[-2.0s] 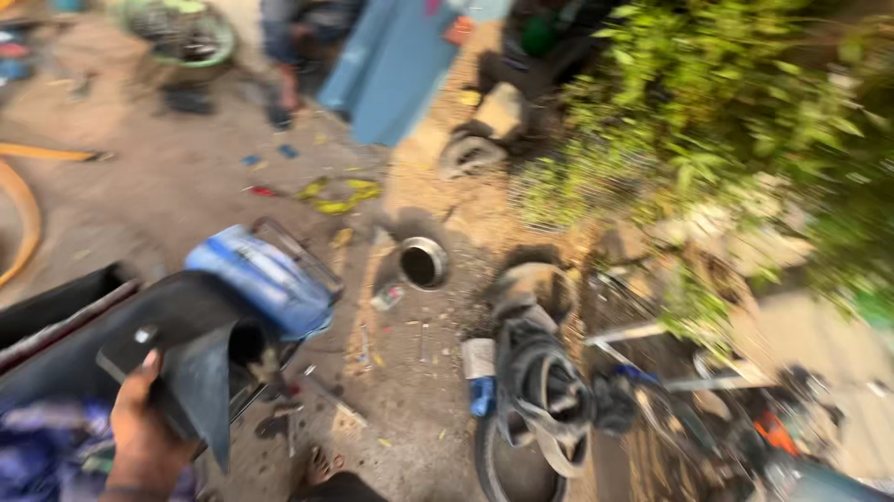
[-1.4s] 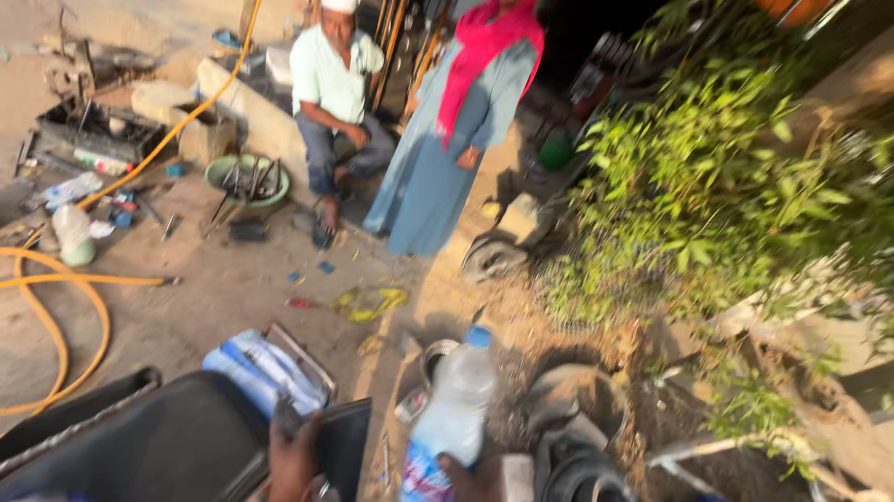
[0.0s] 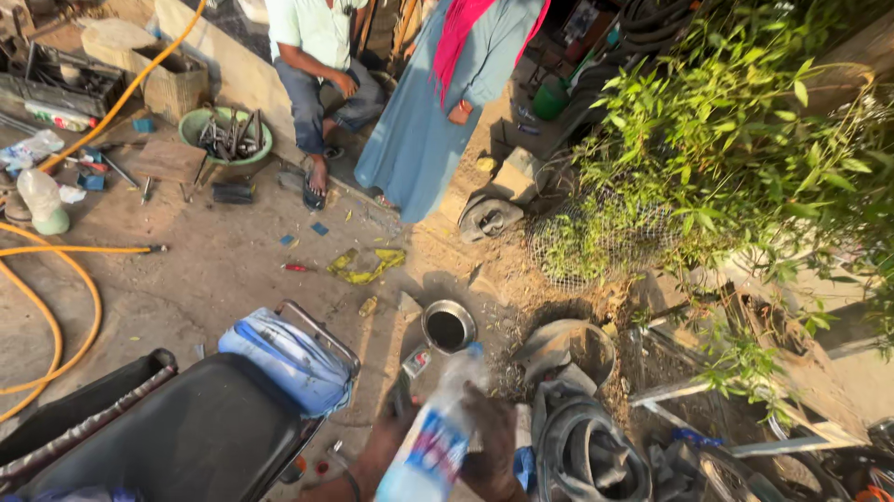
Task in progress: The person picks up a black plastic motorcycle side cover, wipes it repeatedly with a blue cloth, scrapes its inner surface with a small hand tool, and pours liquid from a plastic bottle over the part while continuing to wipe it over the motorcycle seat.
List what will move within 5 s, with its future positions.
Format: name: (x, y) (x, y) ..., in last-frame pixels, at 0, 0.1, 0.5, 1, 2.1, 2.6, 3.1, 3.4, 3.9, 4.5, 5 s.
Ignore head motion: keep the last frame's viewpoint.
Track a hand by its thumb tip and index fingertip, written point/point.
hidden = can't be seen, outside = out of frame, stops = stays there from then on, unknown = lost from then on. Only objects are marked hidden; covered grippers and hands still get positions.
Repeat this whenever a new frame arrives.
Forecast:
black plastic motorcycle side cover: (401, 404) (414, 419) (394, 359) (399, 380) (430, 407) (450, 433) (444, 420) (436, 468) outside outside outside
clear plastic bottle with blue cap: (436, 436) (481, 433) (634, 461) (590, 453) outside outside (651, 474) (589, 481) (289, 373) (272, 374) (272, 374)
green-handled screwdriver: hidden hidden outside outside outside outside outside outside outside outside (81, 494)
left hand: (420, 403)/(412, 382) (393, 373)/(402, 374) (342, 339)/(393, 333) (353, 355)/(407, 352) (395, 365)/(431, 371) (454, 400)/(446, 375) (424, 382)/(446, 391) (412, 432)/(419, 442) outside outside outside
right hand: (457, 430)/(469, 404) (480, 430)/(494, 407) (559, 449)/(586, 427) (512, 433)/(546, 414) (582, 482)/(626, 469) (559, 479)/(604, 459) (626, 471)/(638, 463) (594, 472)/(573, 459) (300, 390)/(298, 338) outside/(103, 501) outside

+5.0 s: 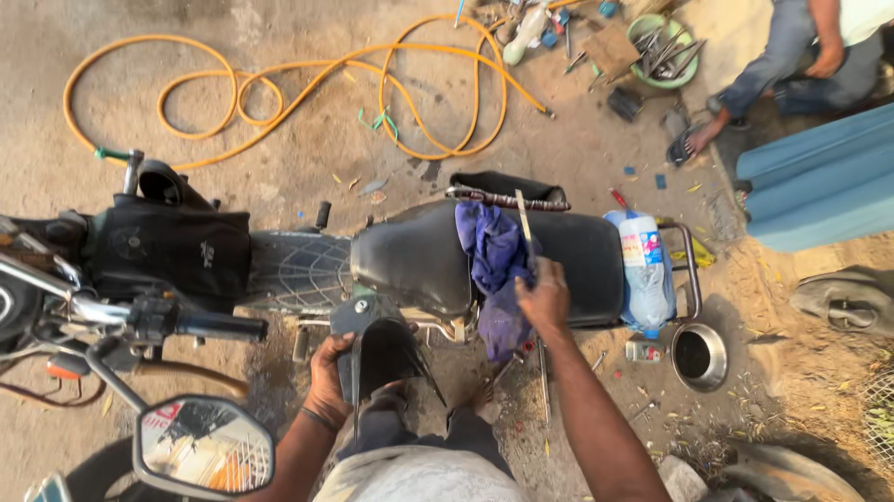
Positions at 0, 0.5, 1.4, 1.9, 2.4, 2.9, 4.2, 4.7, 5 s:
black plastic motorcycle side cover: (377, 349) (386, 329) (528, 308) (597, 370) (639, 401) (650, 349) (656, 265) (659, 271) (650, 252)
dark blue cloth: (494, 272) (494, 272) (580, 380) (584, 418) (608, 432) (622, 409) (610, 320) (618, 328) (622, 304)
green-handled screwdriver: (528, 240) (758, 225) stops
left hand: (348, 337)/(381, 325) (354, 312)/(380, 303) (516, 283)/(533, 285) (592, 336)/(607, 341) (624, 367)/(649, 359) (663, 311)/(663, 326) (656, 231)/(663, 246) (657, 232)/(666, 246) (648, 210)/(659, 217)
right hand: (521, 271)/(536, 251) (506, 262)/(535, 226) (551, 359)/(554, 337) (608, 401)/(618, 385) (625, 432)/(629, 399) (644, 380)/(649, 363) (632, 327)/(639, 309) (642, 307)/(658, 296) (644, 316)/(649, 299)

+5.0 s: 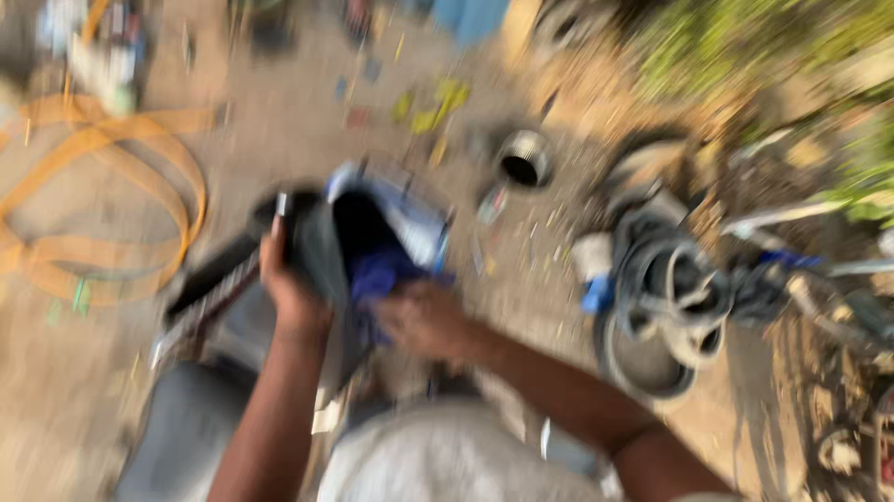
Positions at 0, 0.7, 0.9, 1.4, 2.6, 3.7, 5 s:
black plastic motorcycle side cover: (331, 251) (355, 265) (354, 263) (338, 252) (370, 267) (377, 331) (352, 266)
dark blue cloth: (380, 283) (412, 248) (413, 301) (388, 312) (391, 340) (406, 300) (406, 302)
left hand: (282, 228)/(303, 215) (307, 247)/(336, 232) (309, 238)/(336, 223) (350, 238)/(309, 210) (389, 291)/(362, 226) (357, 284)/(365, 271) (327, 268)/(319, 251)
right hand: (381, 306)/(370, 289) (410, 264)/(401, 233) (396, 297)/(385, 274) (388, 288)/(378, 254) (381, 330)/(379, 274) (385, 276)/(367, 236) (411, 291)/(404, 270)

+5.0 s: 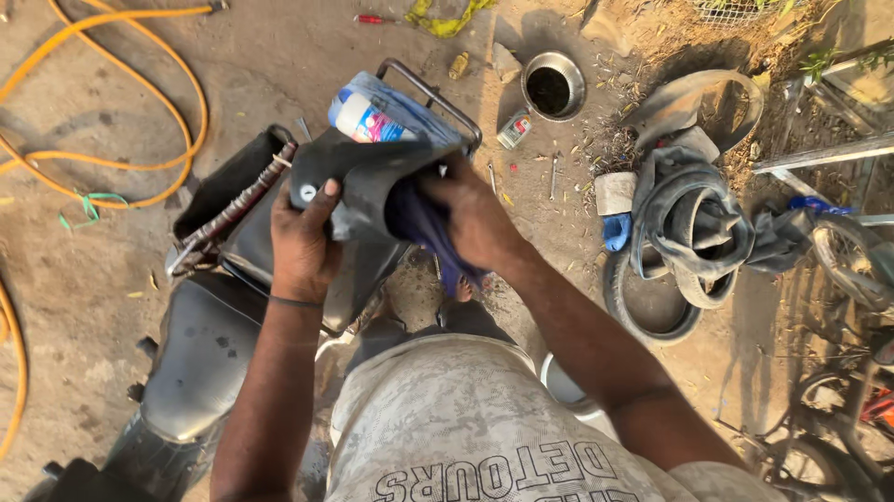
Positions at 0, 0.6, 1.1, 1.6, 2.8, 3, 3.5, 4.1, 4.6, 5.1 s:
black plastic motorcycle side cover: (366, 184) (399, 177) (404, 178) (394, 192) (381, 186) (403, 190) (374, 190) (355, 187) (389, 267) (386, 259)
dark blue cloth: (426, 227) (460, 233) (454, 240) (451, 231) (450, 240) (461, 238) (432, 274) (404, 223) (394, 242) (436, 254)
left hand: (338, 185)/(329, 165) (366, 183)/(359, 167) (366, 183)/(356, 165) (359, 197)/(354, 181) (355, 172)/(349, 150) (370, 177)/(364, 164) (335, 177)/(328, 169) (329, 176)/(321, 153) (354, 211)/(364, 189) (370, 221)/(375, 220)
right hand: (432, 215)/(424, 191) (465, 203)/(453, 182) (470, 188)/(462, 170) (463, 227)/(454, 233) (454, 233)/(439, 213) (462, 235)/(439, 215) (434, 251)/(437, 234) (383, 252)/(393, 215) (445, 240)/(416, 219) (462, 235)/(438, 207)

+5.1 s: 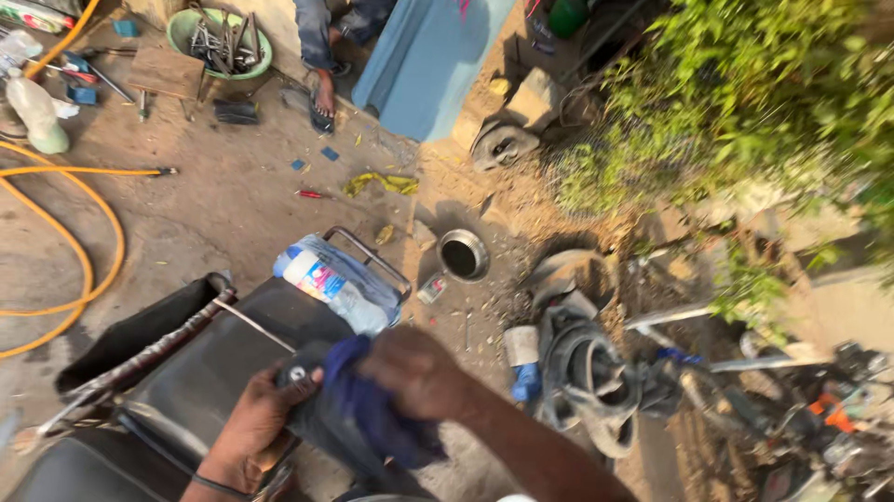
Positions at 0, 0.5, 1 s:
black plastic motorcycle side cover: (324, 411) (271, 334) (261, 337)
dark blue cloth: (374, 404) (407, 354) (355, 416)
left hand: (314, 372)/(315, 372) (236, 338)/(222, 321) (215, 315)/(212, 306)
right hand: (399, 384)/(380, 358) (417, 355)/(427, 340) (372, 401)/(358, 381)

